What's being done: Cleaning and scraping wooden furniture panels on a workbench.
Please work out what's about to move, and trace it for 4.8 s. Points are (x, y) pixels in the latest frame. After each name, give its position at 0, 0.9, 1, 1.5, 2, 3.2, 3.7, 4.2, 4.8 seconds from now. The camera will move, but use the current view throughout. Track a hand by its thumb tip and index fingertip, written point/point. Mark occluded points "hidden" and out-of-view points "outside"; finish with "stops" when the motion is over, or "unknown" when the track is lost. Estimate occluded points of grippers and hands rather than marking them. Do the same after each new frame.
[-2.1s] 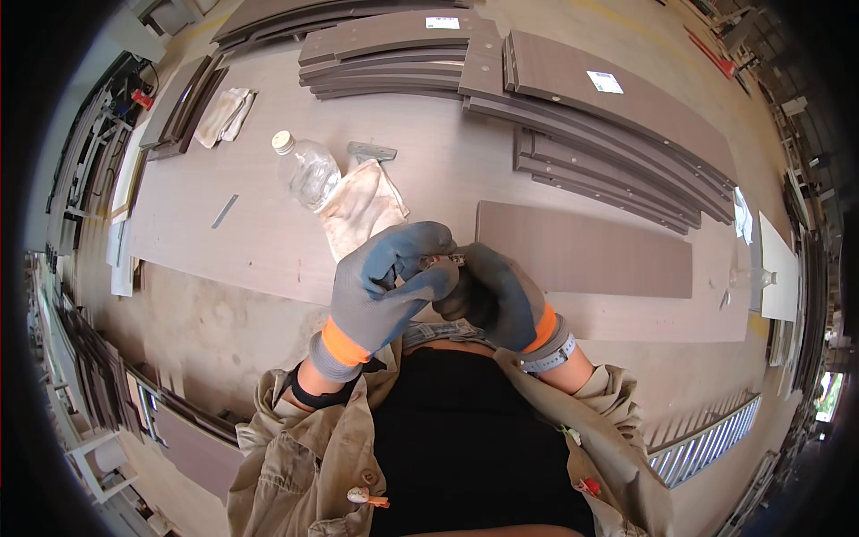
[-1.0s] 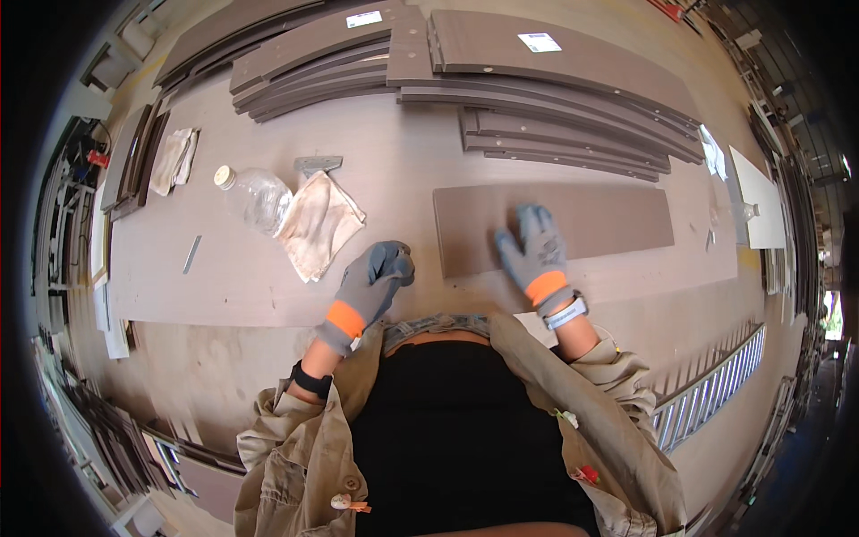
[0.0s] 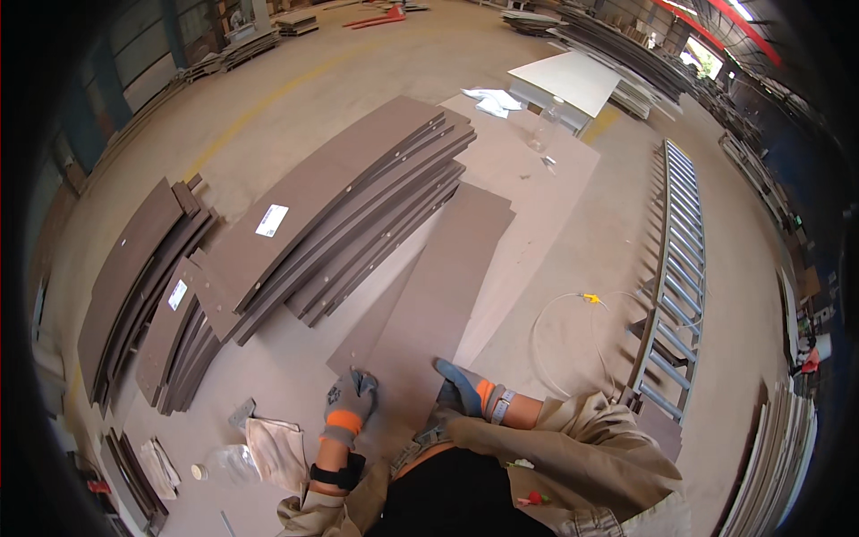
long brown wooden panel: (436, 309) (530, 309) (501, 321) (453, 293) (446, 319) (412, 333) (418, 328) (418, 328) (431, 333)
small metal scraper blade: (354, 376) hidden hidden hidden hidden hidden hidden hidden (519, 221)
left hand: (369, 381)/(361, 383) (376, 392)/(376, 393) (358, 385)/(361, 387) (360, 410)/(366, 409) (358, 442)/(367, 439) (395, 358)/(390, 360) (449, 282)/(442, 286) (441, 306)/(428, 299) (480, 234)/(452, 224)
right hand: (439, 363)/(436, 381) (602, 331)/(605, 340) (602, 313)/(609, 317) (500, 219)/(510, 215) (478, 225)/(491, 215) (433, 277)/(426, 257) (457, 296)/(438, 297) (498, 268)/(479, 255) (529, 225)/(516, 220)

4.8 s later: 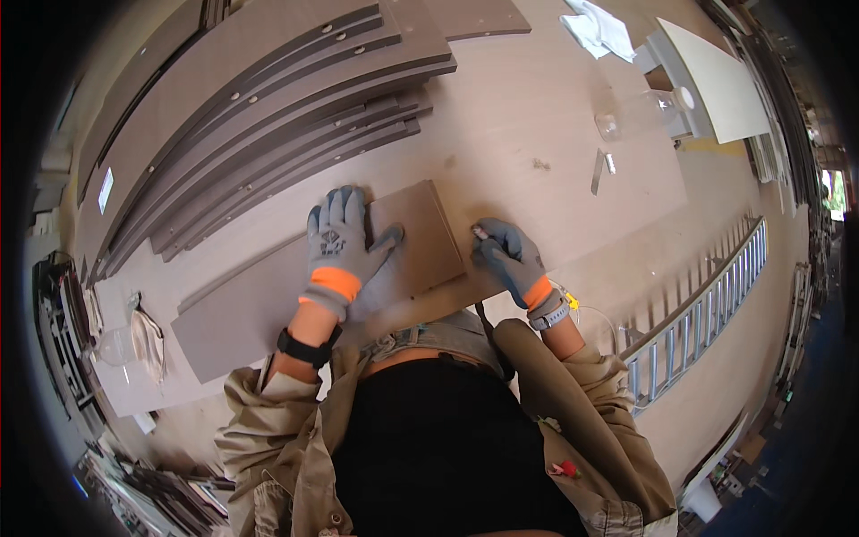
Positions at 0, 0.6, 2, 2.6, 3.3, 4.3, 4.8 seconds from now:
long brown wooden panel: (315, 285) (321, 301) (321, 306) (322, 305) (324, 301) stops
small metal scraper blade: (479, 232) (448, 206) (442, 191) (442, 188) (443, 193) (451, 210) (457, 225)
right hand: (487, 248)/(479, 226) (466, 214)/(450, 194) (466, 199)/(442, 181) (465, 198)/(443, 177) (466, 201)/(443, 184) (475, 218)/(448, 200) (481, 227)/(455, 210)

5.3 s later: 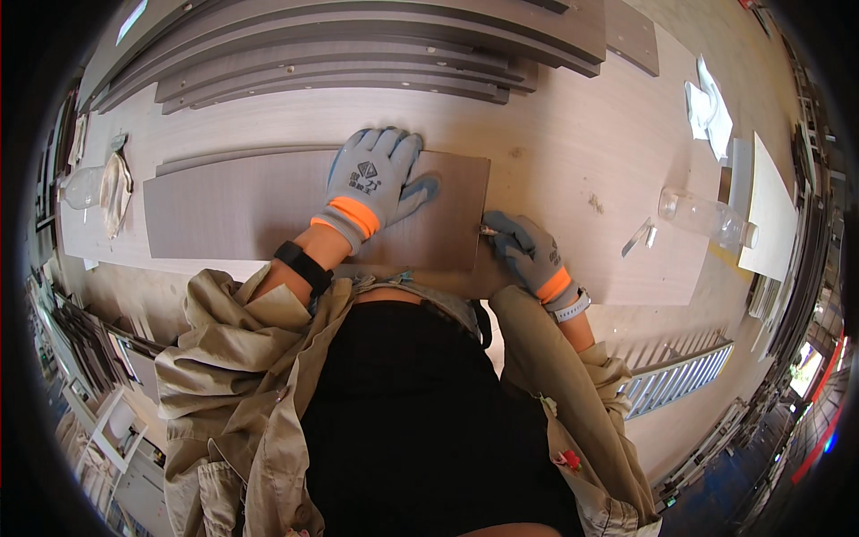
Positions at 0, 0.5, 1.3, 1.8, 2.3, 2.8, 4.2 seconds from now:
small metal scraper blade: (489, 231) (484, 251) (483, 265) (485, 250) (489, 238) (488, 225) (488, 231)
right hand: (510, 248)/(495, 215) (502, 269)/(495, 235) (502, 283)/(488, 251) (502, 270)/(495, 236) (506, 252)/(491, 228) (505, 241)/(492, 215) (503, 248)/(490, 222)

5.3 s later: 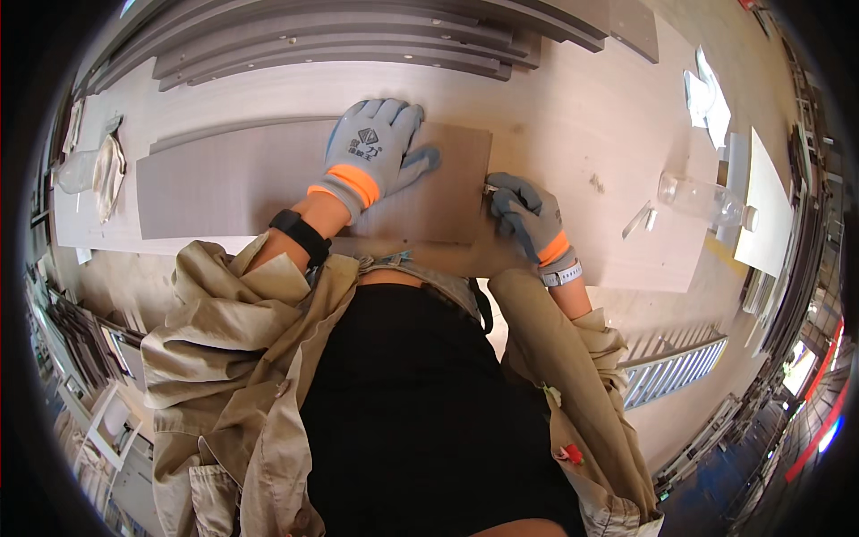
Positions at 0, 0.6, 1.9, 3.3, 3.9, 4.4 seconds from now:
small metal scraper blade: (490, 189) (486, 205) (485, 211) (482, 237) (482, 241) (483, 230)
right hand: (504, 201)/(490, 183) (501, 215)/(489, 198) (497, 226)/(486, 208) (496, 241)/(483, 229) (495, 247)/(483, 234) (498, 237)/(486, 226)

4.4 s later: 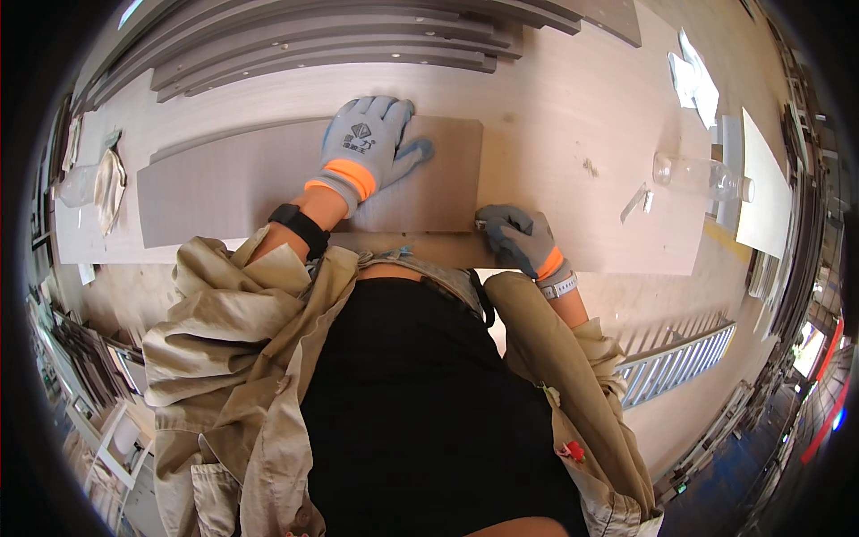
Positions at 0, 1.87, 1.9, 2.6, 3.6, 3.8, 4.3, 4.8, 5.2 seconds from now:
small metal scraper blade: (481, 223) (481, 208) (481, 208) (480, 197) (481, 176) (481, 172) (482, 154) (486, 125) (487, 121)
right hand: (496, 229)/(483, 219) (496, 215)/(483, 203) (496, 215)/(483, 203) (498, 199)/(485, 189) (504, 171)/(488, 170) (503, 166)/(487, 167) (501, 147)/(487, 149) (503, 121)/(490, 120) (507, 120)/(494, 114)

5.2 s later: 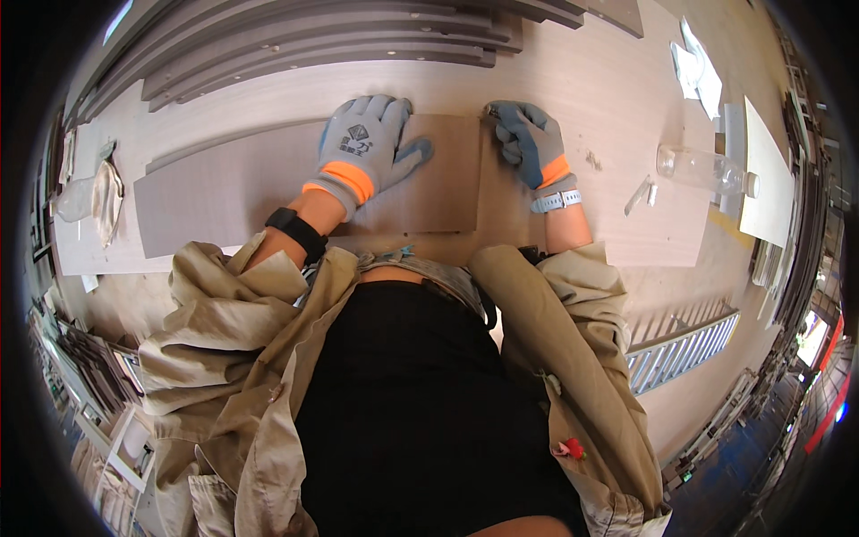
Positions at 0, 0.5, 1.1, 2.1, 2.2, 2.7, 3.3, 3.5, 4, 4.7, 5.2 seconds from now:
long brown wooden panel: (301, 179) (301, 181) (300, 177) (302, 173) (302, 173) (301, 169) (301, 170) (300, 168) (306, 173) (308, 171) (274, 174)
small metal scraper blade: (487, 115) (485, 134) (484, 147) (555, 114) (555, 128) (488, 198) (482, 219) (491, 218) (518, 139) hidden hidden
left hand: (420, 140)/(405, 108) (417, 143)/(404, 110) (421, 141)/(405, 109) (425, 139)/(406, 106) (424, 140)/(405, 107) (424, 135)/(406, 103) (424, 138)/(406, 107) (422, 136)/(402, 106) (423, 145)/(411, 108) (172, 185)/(164, 167) (116, 237)/(112, 239)
right hand: (508, 115)/(494, 109) (501, 130)/(489, 130) (502, 150)/(489, 144) (556, 126)/(543, 115) (559, 138)/(548, 125) (503, 206)/(492, 195) (499, 225)/(485, 214) (508, 220)/(492, 214) (524, 156)/(531, 143) (532, 102)/(557, 124) (389, 81)/(408, 90)

